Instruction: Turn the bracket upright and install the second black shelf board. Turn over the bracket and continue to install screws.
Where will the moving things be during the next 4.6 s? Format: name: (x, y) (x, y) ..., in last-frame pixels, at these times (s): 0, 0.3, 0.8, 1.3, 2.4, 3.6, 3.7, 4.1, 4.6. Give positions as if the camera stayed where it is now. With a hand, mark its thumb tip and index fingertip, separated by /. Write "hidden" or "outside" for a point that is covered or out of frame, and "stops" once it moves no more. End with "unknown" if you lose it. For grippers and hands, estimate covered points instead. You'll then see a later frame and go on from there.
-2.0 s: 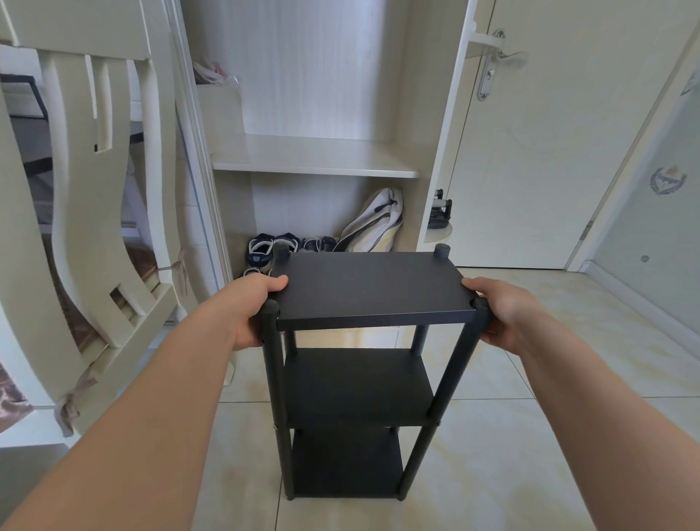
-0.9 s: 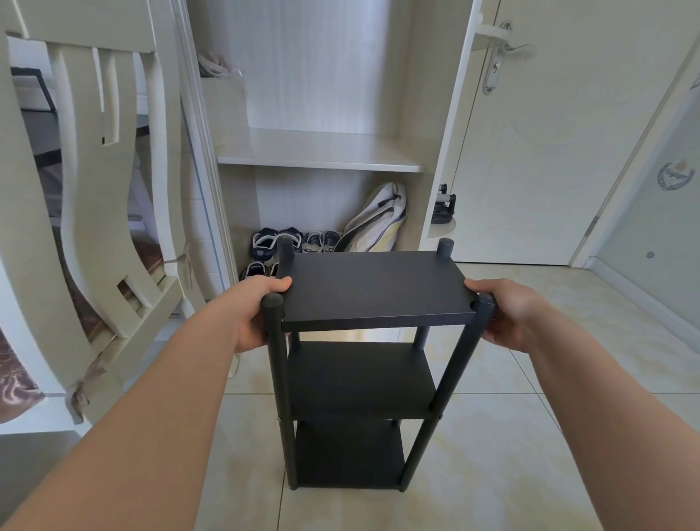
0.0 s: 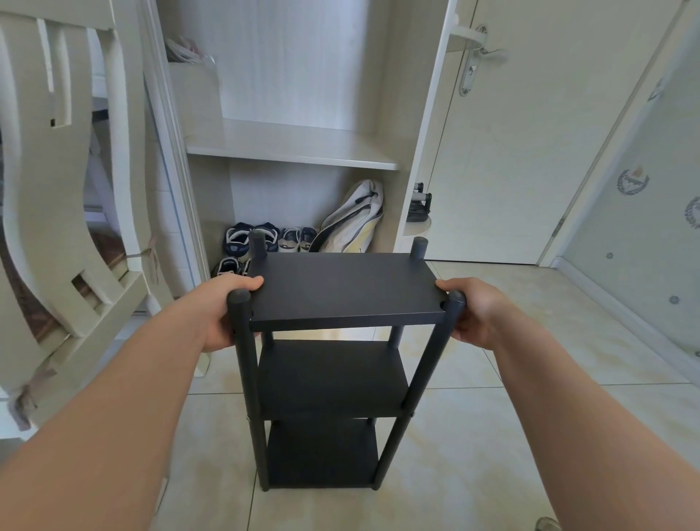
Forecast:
black shelf rack frame: (328, 381) (328, 381) (328, 381) (326, 383) (364, 393) (347, 399) (336, 399) (297, 400) (299, 394)
black shelf board: (346, 288) (346, 289) (346, 290) (346, 289) (477, 364) (461, 405) (448, 403) (407, 398) (409, 394)
left hand: (270, 285)/(267, 295) (269, 285)/(266, 297) (263, 276)/(266, 298) (274, 365)/(271, 363) (471, 382)/(454, 382) (441, 418)/(416, 421) (428, 418)/(406, 422) (394, 411)/(366, 421) (417, 394)/(414, 412)
right hand: (433, 288)/(437, 292) (432, 291)/(436, 295) (443, 285)/(439, 307) (452, 300)/(445, 286) (530, 435)/(521, 436) (497, 414)/(491, 411) (484, 413)/(477, 414) (436, 399)/(438, 406) (438, 402)/(440, 407)

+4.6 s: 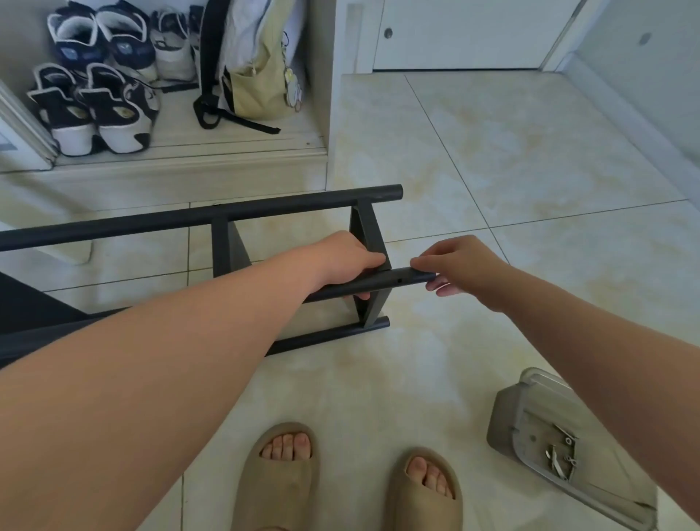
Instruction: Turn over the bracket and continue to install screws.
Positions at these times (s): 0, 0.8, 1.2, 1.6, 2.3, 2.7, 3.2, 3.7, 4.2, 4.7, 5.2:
black shelf rack frame: (225, 268) (222, 275) (222, 275) (222, 275) (222, 275) (222, 275) (222, 275) (223, 252) (230, 251) stops
black shelf board: (370, 257) (387, 269) (387, 269) (387, 269) (387, 269) (387, 269) (387, 269) (379, 256) (387, 270) stops
silver screw: hidden hidden hidden hidden hidden (491, 335) (414, 281) (402, 280) (407, 300) stops
left hand: (382, 256)/(377, 281) (408, 235)/(392, 245) (504, 403)/(491, 391) (527, 425)/(513, 423) (488, 395)/(473, 383) (456, 332)/(447, 337) (369, 247)/(367, 253) (390, 260)/(382, 282) (399, 280)/(389, 296) stops
right hand: (413, 263)/(416, 269) (475, 306)/(473, 303) (563, 419)/(556, 418) (559, 451)/(557, 447) (536, 422)/(529, 424) (530, 345)/(523, 342) (443, 291)/(437, 291) (422, 288)/(419, 290) (422, 314)/(417, 317) (419, 307)/(411, 311) (414, 307)/(412, 311)

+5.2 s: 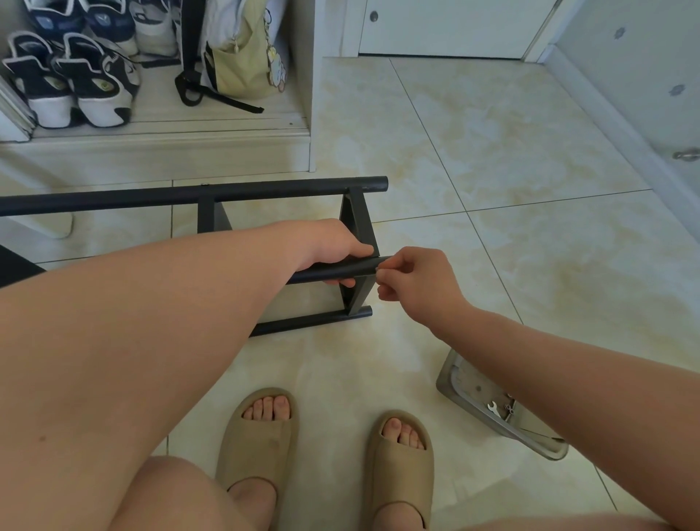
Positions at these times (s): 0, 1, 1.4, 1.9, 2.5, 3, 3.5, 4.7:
black shelf rack frame: (212, 227) (213, 226) (212, 226) (211, 223) (213, 232) (218, 255) stops
silver screw: (377, 269) hidden hidden hidden hidden hidden (346, 262) (346, 262)
left hand: (371, 246)/(363, 263) (371, 246)/(365, 262) (371, 247)/(366, 264) (373, 247)/(366, 264) (376, 245)/(367, 262) (467, 244)/(455, 249) (471, 370)/(453, 346) (464, 353)/(445, 351)
right hand: (384, 273)/(381, 276) (383, 271)/(382, 275) (380, 273)/(386, 275) (379, 271)/(386, 274) (372, 266)/(399, 260) (490, 346)/(489, 312) (509, 413)/(495, 400) (506, 399)/(508, 395)

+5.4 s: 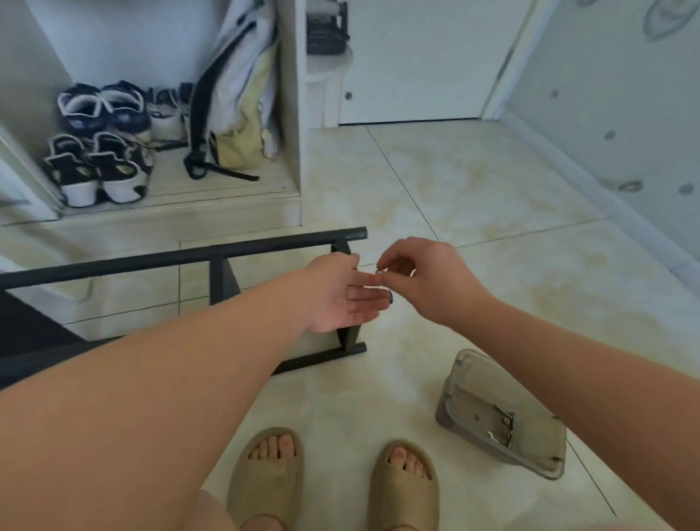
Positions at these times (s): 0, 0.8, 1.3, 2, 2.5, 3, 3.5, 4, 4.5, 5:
black shelf rack frame: (222, 290) (228, 306) (235, 305) (230, 377) (230, 393) (234, 389) (228, 389) (223, 394) (227, 391) (227, 388)
black shelf board: (347, 332) (345, 287) (359, 338) (377, 461) (377, 516) (378, 516) (380, 510) (378, 508) (380, 505) (379, 497)
left hand: (354, 260)/(380, 289) (336, 283)/(320, 299) (321, 362)/(288, 355) (313, 513)/(268, 491) outside outside (316, 488)/(322, 498) (348, 510)/(359, 496) (361, 505)/(375, 508) (359, 522)/(373, 526)
right hand: (383, 275)/(380, 272) (358, 305)/(367, 299) (368, 363)/(382, 359) outside/(400, 529) outside outside/(398, 451) outside/(397, 444) outside/(396, 443) outside/(394, 440) outside/(394, 431)

